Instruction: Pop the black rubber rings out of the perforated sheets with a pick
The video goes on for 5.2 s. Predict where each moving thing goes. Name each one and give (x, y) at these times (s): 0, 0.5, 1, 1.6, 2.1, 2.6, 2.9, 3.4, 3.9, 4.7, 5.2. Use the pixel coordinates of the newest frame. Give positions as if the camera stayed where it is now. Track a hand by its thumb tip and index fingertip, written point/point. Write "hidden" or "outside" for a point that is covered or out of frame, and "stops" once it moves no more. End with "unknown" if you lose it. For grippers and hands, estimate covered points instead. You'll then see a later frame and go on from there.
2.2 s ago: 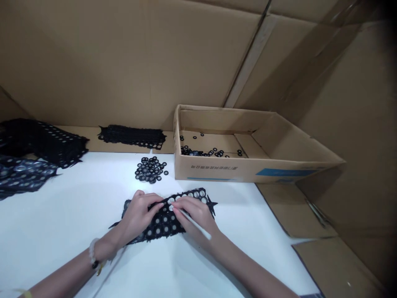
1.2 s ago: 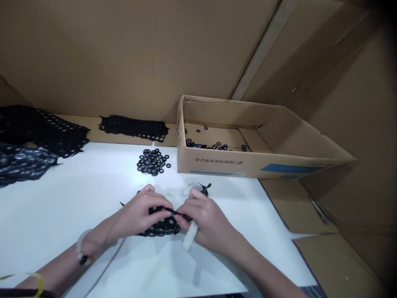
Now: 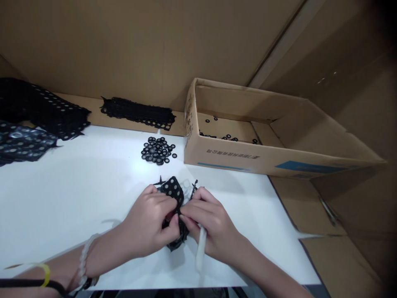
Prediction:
black perforated rubber sheet: (175, 214) (177, 217) (173, 226) (178, 224) (181, 225) (178, 213) (178, 214) (179, 210) (180, 215) (173, 230) (166, 210)
white pen-shaped pick: (202, 243) (200, 242) (215, 238) (213, 225) (215, 222) (207, 231) (202, 227) (210, 221) (211, 229) (215, 217) (222, 206)
left hand: (175, 213)/(167, 223) (175, 210)/(168, 224) (185, 214)/(176, 213) (185, 221)/(181, 220) (185, 215)/(179, 209) (176, 214)/(168, 221) (169, 205)/(163, 216) (146, 162)/(144, 171) (182, 233)/(189, 194) (169, 210)/(153, 216) (169, 202)/(163, 204)
right hand: (185, 215)/(180, 223) (185, 213)/(180, 223) (193, 211)/(184, 214) (194, 218)/(189, 223) (195, 214)/(191, 218) (184, 217)/(182, 221) (188, 210)/(184, 212) (197, 207)/(194, 210) (191, 215)/(187, 217) (206, 205)/(191, 195) (201, 195)/(189, 200)

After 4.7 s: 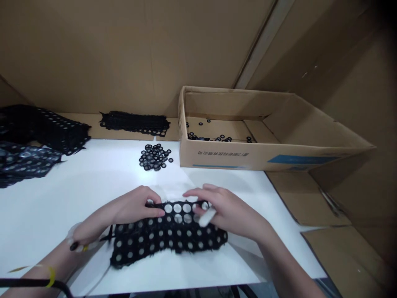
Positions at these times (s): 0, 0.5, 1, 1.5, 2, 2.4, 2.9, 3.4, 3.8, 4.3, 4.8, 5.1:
black perforated rubber sheet: (169, 231) (162, 212) (163, 210) (166, 209) (168, 206) (167, 206) (165, 204) (168, 201) (165, 197) (165, 197) (165, 200) (163, 199)
white pen-shaped pick: (208, 215) (212, 204) (205, 209) (200, 212) (204, 215) (203, 217) (201, 221) (202, 212) (202, 208) (202, 206) (205, 207) (215, 211)
left hand: (164, 212)/(150, 219) (165, 205)/(160, 208) (168, 199)/(164, 202) (167, 200)/(159, 208) (170, 199)/(164, 204) (171, 193)/(168, 198) (167, 195)/(162, 192) (161, 187)/(153, 200) (145, 165)/(142, 172) (140, 162)/(143, 151) (164, 192)/(158, 191) (162, 188)/(158, 193)
right hand: (199, 205)/(185, 196) (191, 195)/(182, 200) (184, 202)/(178, 202) (179, 202)/(174, 202) (180, 201)/(176, 201) (181, 199)/(176, 197) (181, 200)/(169, 198) (183, 195)/(173, 194) (182, 194)/(174, 195) (182, 194)/(174, 196) (182, 197)/(174, 196) (191, 196)/(182, 192)

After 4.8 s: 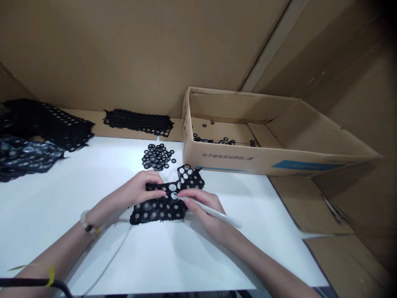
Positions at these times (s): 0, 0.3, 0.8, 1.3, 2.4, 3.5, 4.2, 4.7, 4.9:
black perforated rubber sheet: (169, 201) (167, 201) (168, 236) (172, 214) (177, 208) (177, 208) (176, 207) (174, 214) (173, 212)
white pen-shaped pick: (210, 210) (222, 215) (219, 215) (217, 209) (200, 216) (207, 211) (207, 207) (207, 217) (205, 215)
small black rubber ring: hidden hidden hidden hidden hidden (166, 191) (142, 172) stops
left hand: (168, 193)/(162, 192) (166, 189)/(161, 193) (166, 226)/(162, 228) (169, 196)/(168, 199) (173, 191)/(172, 192) (163, 184)/(154, 196) (146, 158)/(149, 148) (171, 208)/(162, 206) (168, 201)/(159, 204)
right hand: (187, 199)/(179, 198) (196, 199)/(187, 194) (194, 210)/(203, 205) (192, 200)/(184, 190) (183, 198)/(178, 197) (186, 194)/(184, 195) (185, 196)/(183, 197) (182, 205)/(178, 205) (182, 204)/(177, 204)

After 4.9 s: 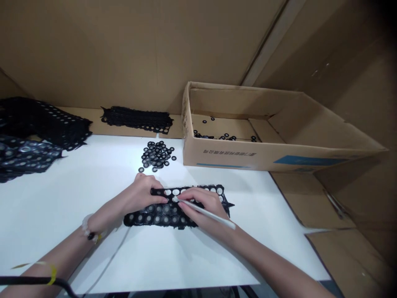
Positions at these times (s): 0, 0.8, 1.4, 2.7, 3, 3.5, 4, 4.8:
white pen-shaped pick: (207, 213) (201, 209) (199, 211) (200, 204) (200, 204) (200, 204) (202, 200) (213, 188)
small black rubber ring: hidden hidden hidden hidden hidden (139, 164) (139, 150) (139, 150)
left hand: (169, 199)/(160, 202) (170, 195)/(165, 197) (169, 199)/(165, 198) (145, 171)/(142, 180) (142, 160)/(144, 161) (142, 168)/(142, 165) (148, 168)/(150, 163) (148, 200)/(146, 197)
right hand: (183, 202)/(178, 202) (180, 199)/(177, 201) (180, 198)/(177, 202) (178, 196)/(177, 199) (178, 197)/(177, 200) (177, 197)/(177, 199) (177, 196)/(178, 197) (194, 183)/(194, 184)

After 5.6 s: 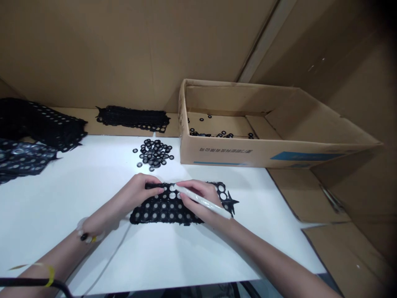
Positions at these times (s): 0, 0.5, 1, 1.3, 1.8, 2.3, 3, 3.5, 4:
black perforated rubber sheet: (176, 206) (176, 206) (177, 205) (177, 206) (180, 206) (185, 198) (181, 199) (185, 199) (186, 199)
white pen-shaped pick: (203, 202) (200, 199) (203, 202) (202, 207) (201, 210) (203, 203) (201, 193) (201, 191) (209, 194)
left hand: (165, 189)/(164, 192) (166, 190)/(165, 193) (170, 190)/(167, 192) (169, 191)/(166, 197) (171, 191)/(168, 196) (173, 193)/(171, 194) (155, 179)/(153, 188) (149, 146)/(150, 143) (168, 194)/(167, 185)
right hand: (182, 194)/(176, 188) (179, 194)/(174, 192) (181, 194)/(177, 194) (181, 194)/(177, 197) (180, 194)/(177, 195) (184, 187)/(181, 190) (181, 186)/(183, 190) (181, 186)/(183, 189) (183, 189)/(183, 191)

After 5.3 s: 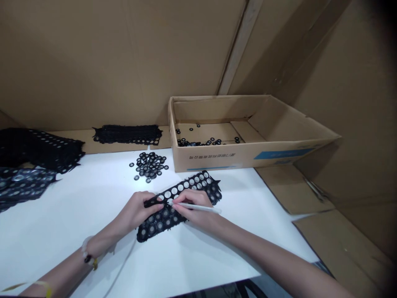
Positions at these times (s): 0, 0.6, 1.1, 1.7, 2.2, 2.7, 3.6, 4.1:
white pen-shaped pick: (197, 207) (193, 214) (193, 213) (191, 218) (195, 206) (197, 209) (204, 215) (202, 212)
left hand: (165, 204)/(162, 207) (165, 203)/(163, 205) (165, 203)/(164, 204) (158, 202)/(156, 196) (137, 175)/(134, 185) (145, 180)/(148, 171) (161, 199)/(162, 200) (161, 201)/(161, 202)

